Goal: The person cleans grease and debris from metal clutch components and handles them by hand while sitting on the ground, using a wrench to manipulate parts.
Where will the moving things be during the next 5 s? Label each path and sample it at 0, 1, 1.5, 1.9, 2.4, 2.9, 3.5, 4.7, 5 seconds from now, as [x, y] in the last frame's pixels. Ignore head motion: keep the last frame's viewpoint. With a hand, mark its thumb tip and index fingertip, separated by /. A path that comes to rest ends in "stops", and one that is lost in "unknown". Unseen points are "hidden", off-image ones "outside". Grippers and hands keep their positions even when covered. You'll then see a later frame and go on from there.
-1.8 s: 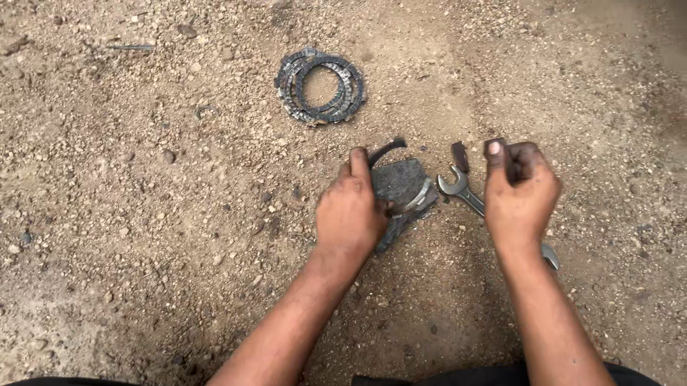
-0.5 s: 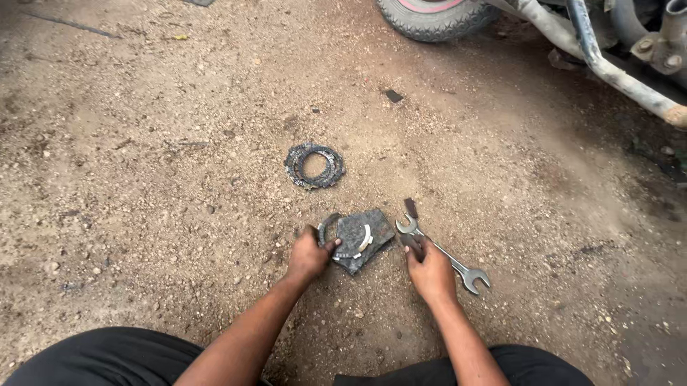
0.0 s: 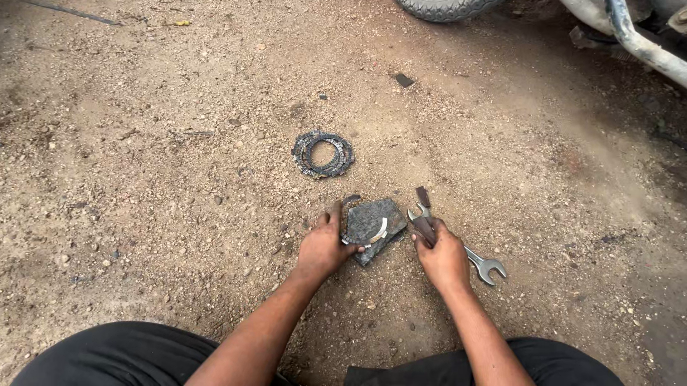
broken curved metal clutch plate: [367, 232] [346, 183] [362, 212] [371, 212] [371, 207] [367, 206] [369, 204] [326, 190] [326, 190]
small folded piece of teal-backed sandpaper: [424, 229] [433, 220] [418, 221] [403, 228] hidden hidden [401, 215] [376, 203] [384, 204]
left hand: [359, 254]/[334, 205] [323, 179]/[335, 213] [366, 244]/[341, 238] [381, 257]/[371, 223] [387, 268]/[380, 227] [383, 266]/[376, 224] [389, 241]/[379, 221] [371, 193]/[364, 199] [382, 205]/[384, 204]
right hand: [417, 240]/[430, 226] [425, 224]/[431, 218] [417, 231]/[420, 219] [406, 244]/[402, 230] [395, 234]/[393, 218] [399, 238]/[388, 218] [405, 219]/[401, 203] [378, 216]/[374, 208] [396, 204]/[390, 200]

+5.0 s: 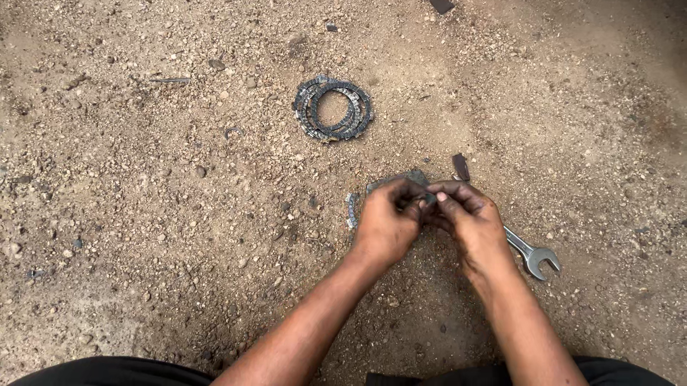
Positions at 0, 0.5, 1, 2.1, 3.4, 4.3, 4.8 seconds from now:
broken curved metal clutch plate: [354, 210] [354, 210] [354, 210] [354, 210] [354, 210] [412, 213] [410, 207]
small folded piece of teal-backed sandpaper: [427, 200] [418, 213] [424, 208] [419, 223] hidden [440, 205] [424, 198]
teal sandpaper strip: hidden hidden hidden [399, 246] hidden [411, 282] [411, 282]
left hand: [425, 205]/[427, 202] [415, 192]/[415, 194] [422, 200]/[419, 205] [420, 206]/[414, 214] [247, 128]/[264, 135] [407, 204]/[391, 175] [415, 232]/[413, 183]
right hand: [442, 200]/[434, 192] [434, 206]/[428, 200] [423, 219]/[420, 213] [412, 230]/[410, 231] [424, 281]/[415, 259] [448, 216]/[453, 203] [422, 206]/[425, 193]

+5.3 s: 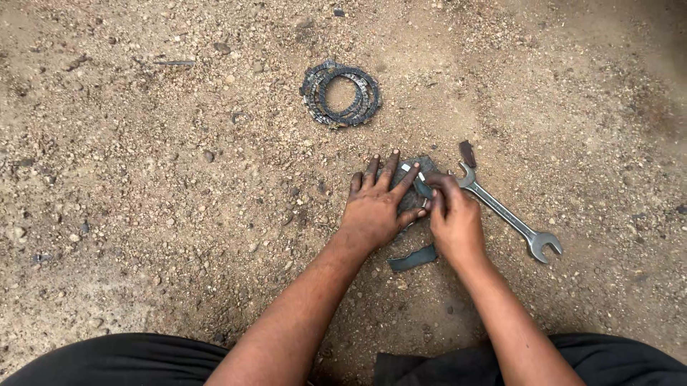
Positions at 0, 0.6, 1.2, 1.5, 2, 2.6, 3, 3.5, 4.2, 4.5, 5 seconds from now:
small folded piece of teal-backed sandpaper: [424, 188] [426, 192] [427, 191] [425, 194] [423, 187] [422, 185] [425, 205] [419, 189] [427, 191] [426, 183] [428, 192]
right hand: [435, 195]/[431, 183] [444, 225]/[427, 196] [439, 218]/[427, 191] [448, 228]/[424, 197] [445, 218]/[424, 191] [437, 224]/[422, 191] [445, 246]/[426, 207] [438, 219]/[419, 197] [452, 218]/[431, 195] [439, 213]/[425, 185] [440, 218]/[422, 186]

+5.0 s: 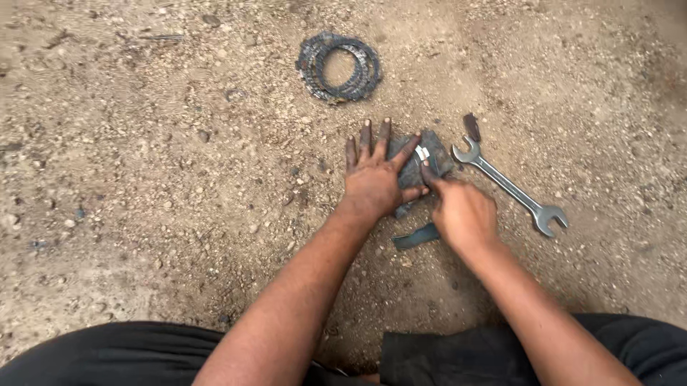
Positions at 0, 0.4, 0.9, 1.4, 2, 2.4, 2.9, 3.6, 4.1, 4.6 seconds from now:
small folded piece of teal-backed sandpaper: [428, 174] [421, 165] [432, 179] [461, 162] [450, 168] [426, 148] [431, 151] [426, 161] [424, 175] [430, 162]
left hand: [422, 197]/[417, 136] [425, 206]/[417, 145] [424, 205]/[416, 144] [425, 203]/[419, 140] [424, 202]/[418, 140] [421, 202]/[418, 140] [418, 204]/[418, 136] [418, 215]/[408, 134] [422, 217]/[406, 134] [419, 221]/[409, 141]
right hand: [440, 201]/[422, 168] [436, 199]/[425, 168] [452, 217]/[433, 180] [472, 165]/[451, 139] [445, 168]/[451, 164] [426, 171]/[427, 157] [415, 202]/[424, 160] [412, 205]/[418, 166] [406, 218]/[418, 175] [412, 203]/[423, 168]

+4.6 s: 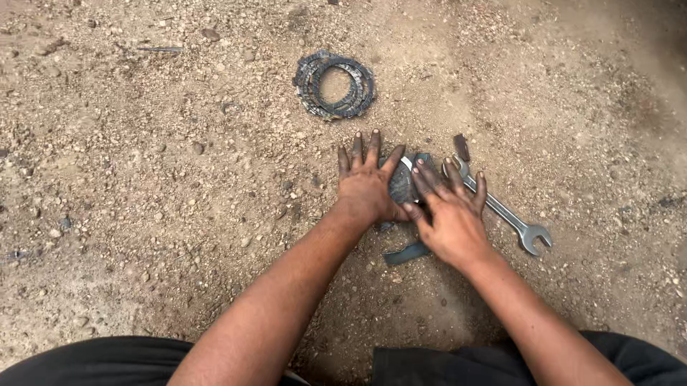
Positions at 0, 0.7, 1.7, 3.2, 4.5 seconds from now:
broken curved metal clutch plate: [410, 180] [411, 172] [407, 171] [405, 166] [398, 168]
left hand: [413, 223]/[402, 145] [413, 217]/[401, 140] [407, 218]/[398, 140] [407, 216]/[401, 137] [403, 219]/[392, 135]
right hand: [405, 205]/[416, 172] [405, 220]/[413, 178] [403, 197]/[412, 160] [412, 190]/[408, 168] [383, 171]/[402, 127]

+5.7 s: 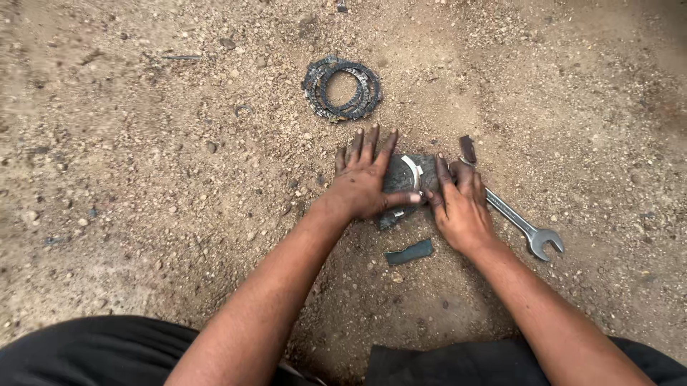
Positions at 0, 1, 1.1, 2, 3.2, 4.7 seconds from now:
broken curved metal clutch plate: [414, 184] [434, 192] [432, 189] hidden hidden [413, 187]
small folded piece of teal-backed sandpaper: [438, 180] [446, 186] [445, 184] hidden hidden [428, 201]
left hand: [417, 206]/[394, 131] [434, 213]/[394, 165] [441, 211]/[389, 157] [424, 222]/[383, 158] [421, 224]/[384, 148] [412, 246]/[407, 198]
right hand: [429, 194]/[441, 156] [443, 195]/[438, 173] [441, 195]/[436, 177] [386, 138]/[396, 106] [381, 137]/[401, 96] [441, 204]/[446, 192]

